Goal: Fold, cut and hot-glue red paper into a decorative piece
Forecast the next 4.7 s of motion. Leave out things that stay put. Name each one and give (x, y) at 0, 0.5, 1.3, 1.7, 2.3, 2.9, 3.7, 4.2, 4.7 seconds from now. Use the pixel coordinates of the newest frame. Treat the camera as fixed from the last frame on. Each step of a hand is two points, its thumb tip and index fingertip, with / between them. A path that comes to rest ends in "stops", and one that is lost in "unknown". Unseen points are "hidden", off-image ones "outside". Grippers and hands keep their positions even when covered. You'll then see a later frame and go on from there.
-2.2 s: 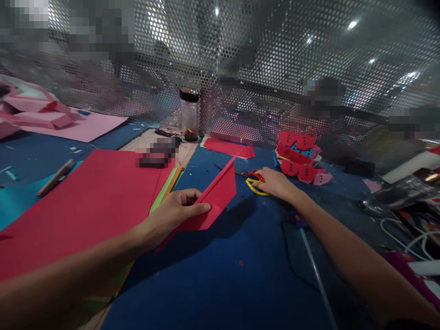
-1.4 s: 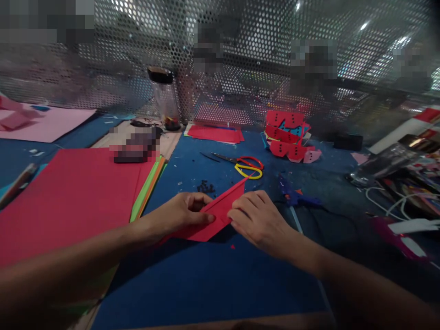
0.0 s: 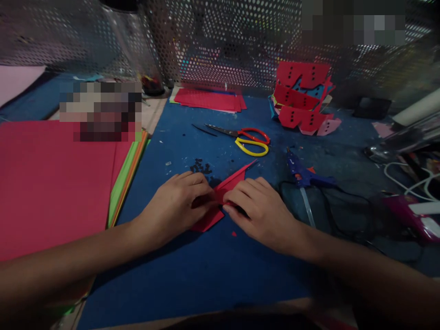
left hand: (212, 198)/(213, 201) (213, 198)/(212, 200) (208, 211)/(210, 210) (208, 214)/(210, 210) (210, 214)/(212, 210) (211, 214)/(212, 210) (212, 215)/(212, 210) (213, 217)/(216, 211) (214, 217)/(216, 212)

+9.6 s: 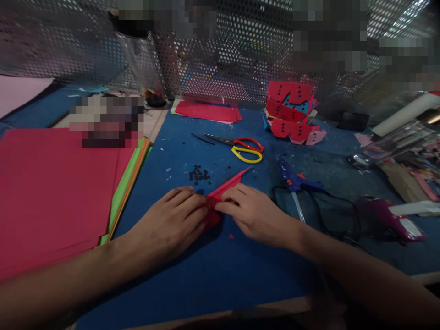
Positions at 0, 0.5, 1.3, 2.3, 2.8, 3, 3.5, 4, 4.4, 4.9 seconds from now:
folded red paper piece: (212, 204) (213, 204) (213, 203) (213, 203) (214, 210) (214, 209) (206, 190) (211, 212) (220, 193) (220, 181)
left hand: (209, 218)/(208, 215) (207, 219)/(207, 215) (208, 218)/(207, 215) (207, 219)/(206, 217) (203, 208)/(209, 199) (202, 207)/(209, 201) (206, 192)/(197, 193) (211, 205)/(210, 205) (196, 189)/(205, 178) (196, 192)/(199, 171)
right hand: (230, 210)/(216, 209) (236, 210)/(226, 215) (234, 212)/(219, 211) (238, 207)/(226, 210) (237, 193)/(228, 188) (237, 191)/(231, 190) (248, 184)/(246, 177) (233, 199)/(228, 195) (242, 184)/(236, 181) (246, 178)/(243, 174)

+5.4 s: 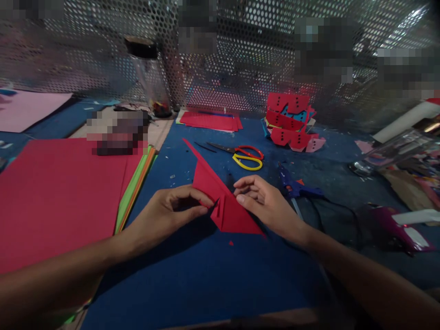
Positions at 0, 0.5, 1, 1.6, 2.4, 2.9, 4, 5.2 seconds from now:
folded red paper piece: (221, 201) (226, 207) (227, 209) (226, 215) (223, 218) stops
right hand: (237, 198)/(235, 188) (233, 204)/(230, 202) (231, 205)/(231, 204) (231, 209)/(229, 207) (225, 211)/(224, 211) stops

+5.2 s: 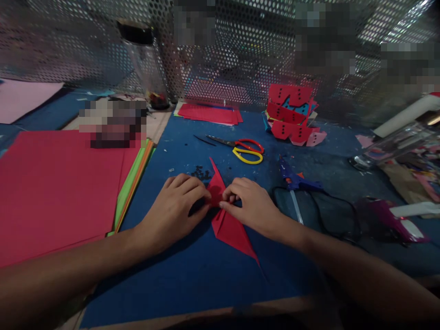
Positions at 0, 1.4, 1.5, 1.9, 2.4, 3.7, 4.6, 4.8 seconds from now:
left hand: (209, 201)/(209, 202) (206, 212)/(206, 214) (206, 212)/(207, 213) (207, 213)/(209, 213) (207, 214)/(209, 214) (210, 202)/(207, 206) (210, 204)/(211, 205) (209, 208)/(213, 209)

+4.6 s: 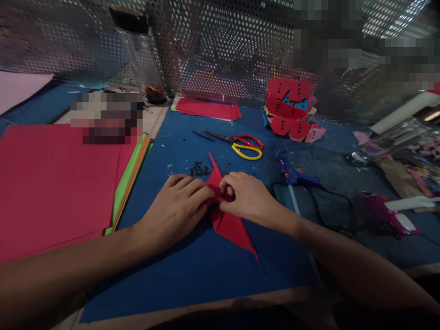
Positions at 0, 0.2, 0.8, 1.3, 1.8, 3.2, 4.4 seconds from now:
left hand: (209, 200)/(211, 201) (208, 204)/(213, 205) (207, 210)/(208, 210) (205, 211)/(204, 212) (207, 212)/(210, 209) (203, 207)/(211, 206) (202, 212)/(215, 208)
right hand: (223, 201)/(224, 195) (223, 200)/(224, 196) (225, 199)/(224, 196) (226, 198)/(224, 197) (220, 198)/(224, 195) (224, 198)/(225, 196) (229, 192)/(231, 193)

